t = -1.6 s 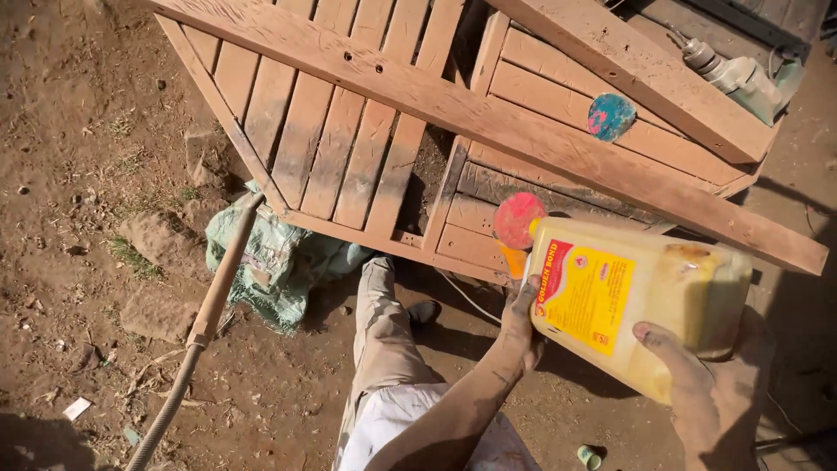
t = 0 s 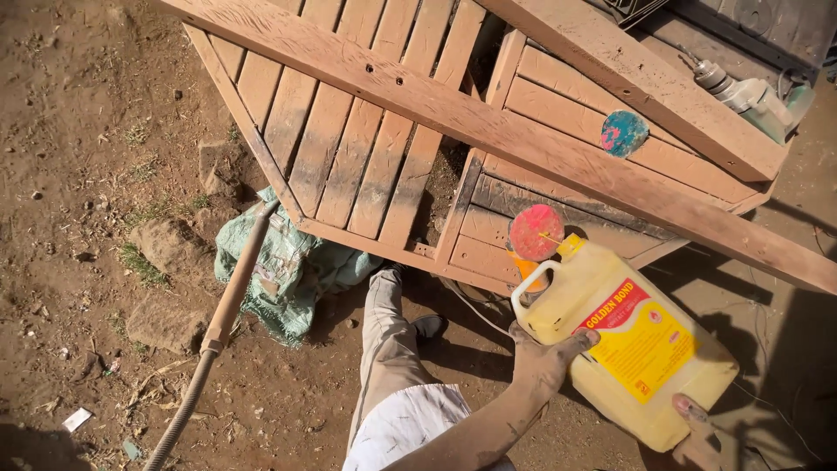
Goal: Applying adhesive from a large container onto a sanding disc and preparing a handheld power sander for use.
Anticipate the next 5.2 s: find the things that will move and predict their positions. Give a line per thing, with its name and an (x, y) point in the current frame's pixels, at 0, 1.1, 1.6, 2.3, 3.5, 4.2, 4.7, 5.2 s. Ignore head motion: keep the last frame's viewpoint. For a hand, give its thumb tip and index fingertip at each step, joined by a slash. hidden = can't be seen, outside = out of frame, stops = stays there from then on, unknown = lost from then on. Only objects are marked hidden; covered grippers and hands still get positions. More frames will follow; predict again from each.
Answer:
yellow adhesive jug: (628, 343) (614, 337) (364, 170) (333, 148) stops
blue and pink sanding disc: (624, 133) (624, 133) (624, 133) (639, 135) (532, 249) (542, 231) (516, 232) (513, 249)
orange power sander with red pad: (535, 242) (535, 242) (535, 242) (535, 242) (534, 228) (528, 245) (539, 224) (536, 228)
left hand: (591, 327)/(521, 324) (588, 376)/(588, 395) (357, 200)/(343, 194) (377, 232)/(351, 234) (522, 239)/(527, 215) (522, 237)/(526, 216) (525, 241)/(527, 218) (521, 233)/(527, 216)
right hand: (678, 397)/(660, 344) (621, 367)/(591, 335) (664, 188)/(665, 189) (637, 142)/(666, 131) (532, 260)/(520, 245) (537, 246)/(531, 229) (524, 248)/(507, 232) (522, 260)/(502, 245)

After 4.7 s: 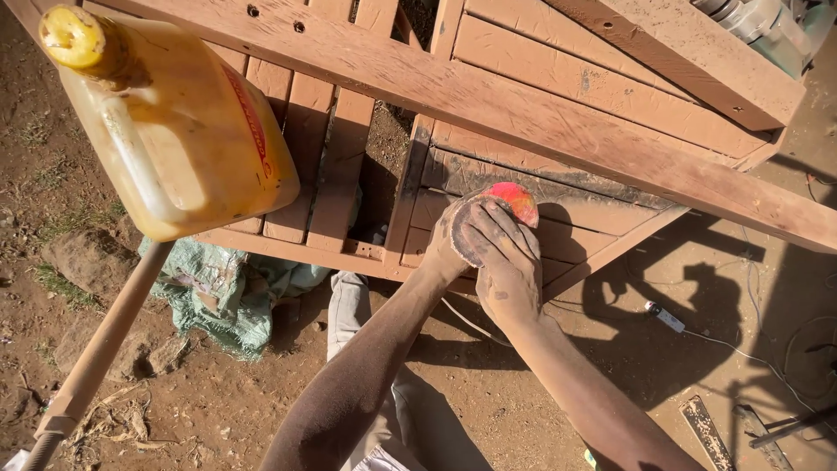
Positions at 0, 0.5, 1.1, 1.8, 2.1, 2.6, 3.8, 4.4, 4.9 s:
blue and pink sanding disc: (479, 229) (477, 253) (510, 249) (510, 241) (521, 221) (504, 225) (516, 262) (501, 272) (570, 257)
orange power sander with red pad: (511, 213) (507, 219) (504, 215) (501, 218) (493, 241) (493, 239) (503, 232) (505, 233) (515, 235)
left hand: (495, 237)/(496, 205) (489, 227)/(496, 203) (492, 233)/(493, 204) (489, 230)/(493, 207) (492, 232)/(492, 209) (494, 231)/(492, 206) (495, 238)/(493, 206) (495, 241)/(491, 205) (374, 244)/(352, 227)
right hand: (490, 251)/(467, 229) (488, 269)/(461, 248) (517, 271)/(489, 247) (519, 294)/(493, 239) (525, 285)/(505, 224) (510, 276)/(485, 229) (515, 307)/(501, 258) (523, 309)/(505, 274) (568, 257)/(580, 252)

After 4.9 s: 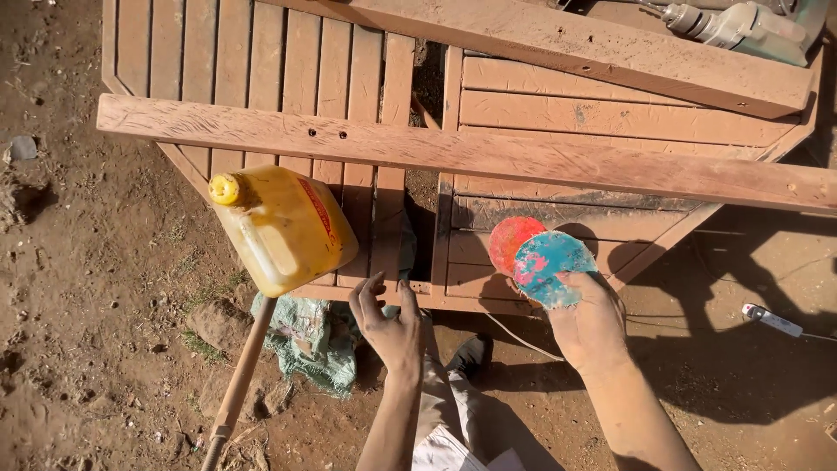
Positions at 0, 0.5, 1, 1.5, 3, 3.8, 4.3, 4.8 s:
yellow adhesive jug: (282, 229) (277, 222) (299, 269) (440, 325) (659, 314) (674, 319) (689, 326) (656, 350)
blue and pink sanding disc: (555, 270) (493, 252) (442, 266) (582, 223) hidden hidden hidden hidden
left hand: (402, 280)/(384, 270) (272, 225)/(254, 231) (290, 286)/(287, 270) (404, 329)/(391, 309) (552, 319)/(563, 310) (554, 323)/(544, 334) (602, 350)/(595, 335) (601, 368)/(563, 364)
right hand: (556, 270)/(566, 264) (506, 258)/(520, 251) (456, 264)/(467, 261) (621, 229)/(605, 235) (713, 291)/(777, 229) (766, 292)/(768, 277) (817, 321)/(801, 301) (761, 388)/(759, 326)

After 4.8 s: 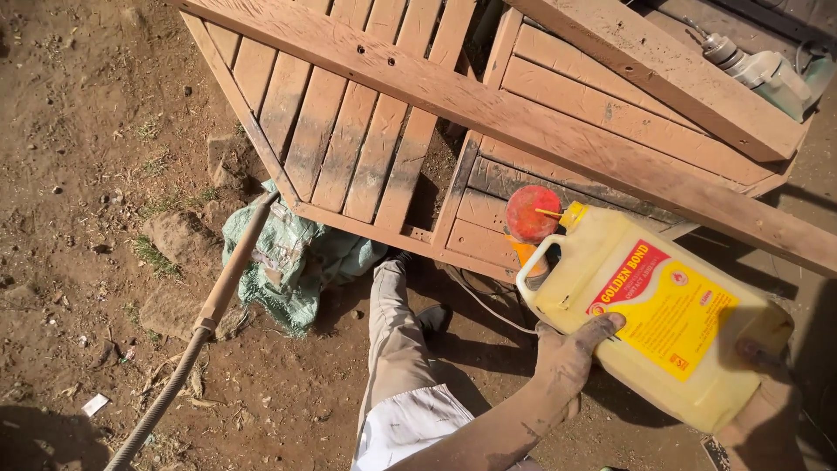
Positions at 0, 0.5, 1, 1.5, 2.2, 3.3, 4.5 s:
yellow adhesive jug: (657, 314) (621, 335) (607, 328) (550, 346) (374, 178) (359, 190) (359, 190)
blue and pink sanding disc: hidden (578, 233) (578, 233) (578, 233) (578, 233) (603, 241) (556, 215)
left hand: (617, 315)/(563, 319) (578, 321)/(576, 325) (565, 310)/(540, 312) (522, 323)/(522, 326) (371, 237)/(300, 193) (404, 274)/(368, 270) (532, 236)/(508, 199)
right hand: (736, 355)/(743, 308) (681, 355)/(668, 330) (661, 364)/(645, 340) (588, 379)/(590, 359) (469, 262)/(453, 238) (613, 249)/(628, 238) (563, 224)/(554, 207)

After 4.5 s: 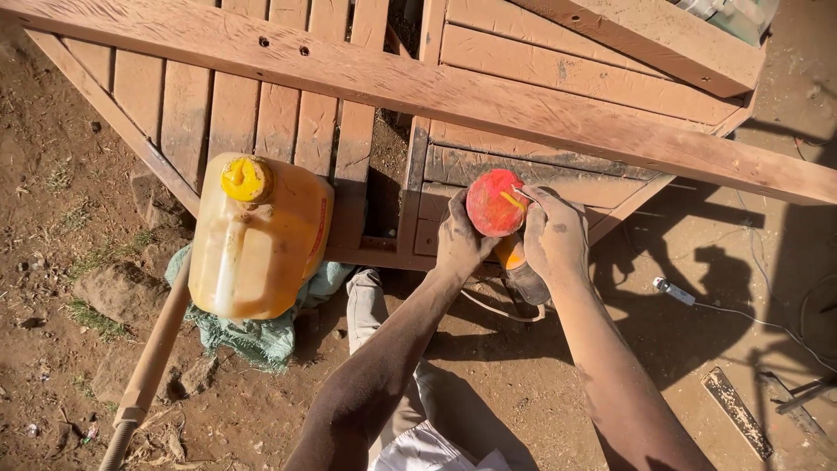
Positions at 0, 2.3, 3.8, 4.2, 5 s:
blue and pink sanding disc: (527, 199) hidden (529, 203) (488, 212) (515, 173)
orange power sander with red pad: (504, 228) (519, 180) (521, 196) (524, 184) (514, 219)
left hand: (505, 227)/(470, 190) (498, 191)/(494, 171) (506, 197)/(495, 165) (501, 193)/(505, 173) (497, 203)/(494, 173)
right hand: (537, 209)/(523, 190) (519, 174)/(508, 157) (532, 202)/(523, 180) (494, 217)/(487, 206) (487, 211)/(482, 199)

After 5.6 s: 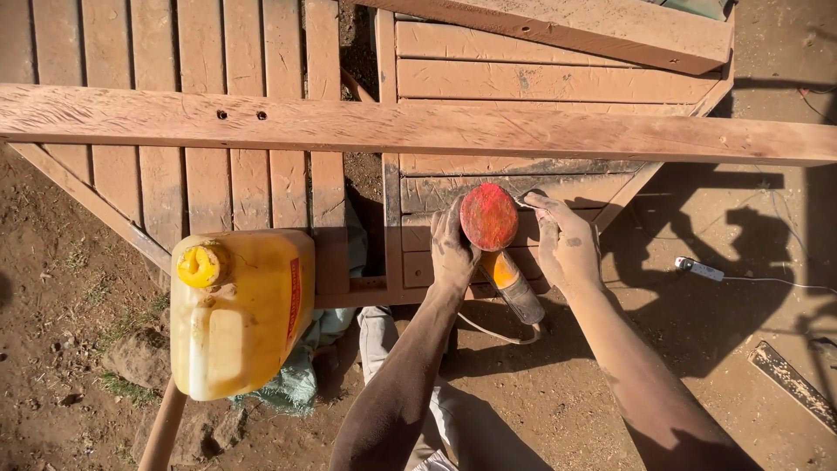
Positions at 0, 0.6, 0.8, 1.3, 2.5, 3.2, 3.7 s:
blue and pink sanding disc: (528, 200) (515, 215) (484, 228) (462, 239) (483, 222) (554, 214) (573, 224)
orange power sander with red pad: (497, 245) (498, 238) (497, 226) (490, 218) (483, 252) stops
left hand: (477, 226)/(468, 201) (483, 223)/(473, 193) (484, 226)/(474, 195) (480, 231)/(466, 198) (475, 243)/(447, 210) (448, 305)/(406, 269) (232, 333)/(228, 382)
right hand: (532, 213)/(522, 206) (530, 213)/(511, 200) (498, 234)/(480, 219) (472, 244)/(455, 234) (493, 226)/(479, 219) (566, 222)/(604, 215) (532, 337)/(528, 319)

